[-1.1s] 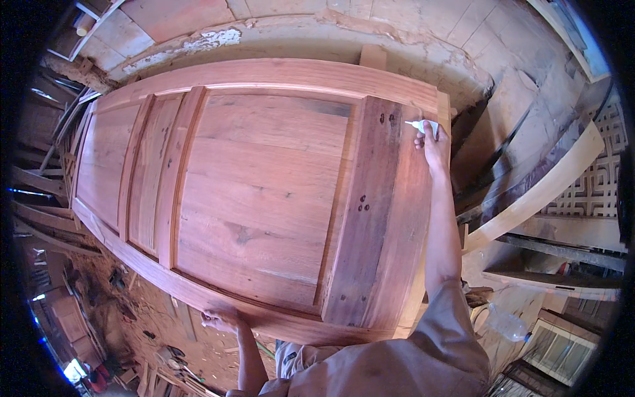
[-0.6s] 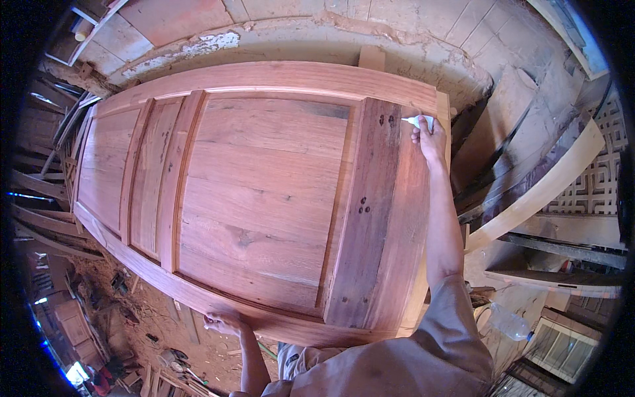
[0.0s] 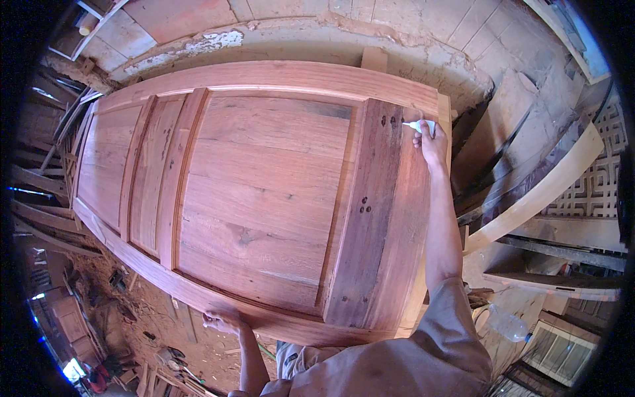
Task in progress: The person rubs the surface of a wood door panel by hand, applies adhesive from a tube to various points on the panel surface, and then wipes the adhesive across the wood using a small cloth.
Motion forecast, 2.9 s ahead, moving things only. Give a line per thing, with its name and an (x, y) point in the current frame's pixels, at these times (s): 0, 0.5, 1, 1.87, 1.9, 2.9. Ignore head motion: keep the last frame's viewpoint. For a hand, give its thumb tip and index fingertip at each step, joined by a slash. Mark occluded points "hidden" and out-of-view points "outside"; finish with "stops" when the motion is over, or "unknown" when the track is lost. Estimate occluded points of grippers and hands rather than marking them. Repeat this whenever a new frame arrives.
small white glue bottle: (421, 127) (421, 130) (422, 133) (421, 137) (422, 137) (422, 142)
right hand: (422, 120)/(420, 125) (422, 123)/(420, 130) (422, 126)/(420, 132) (423, 130)/(421, 135) (423, 130)/(421, 135) (423, 136)/(420, 140)

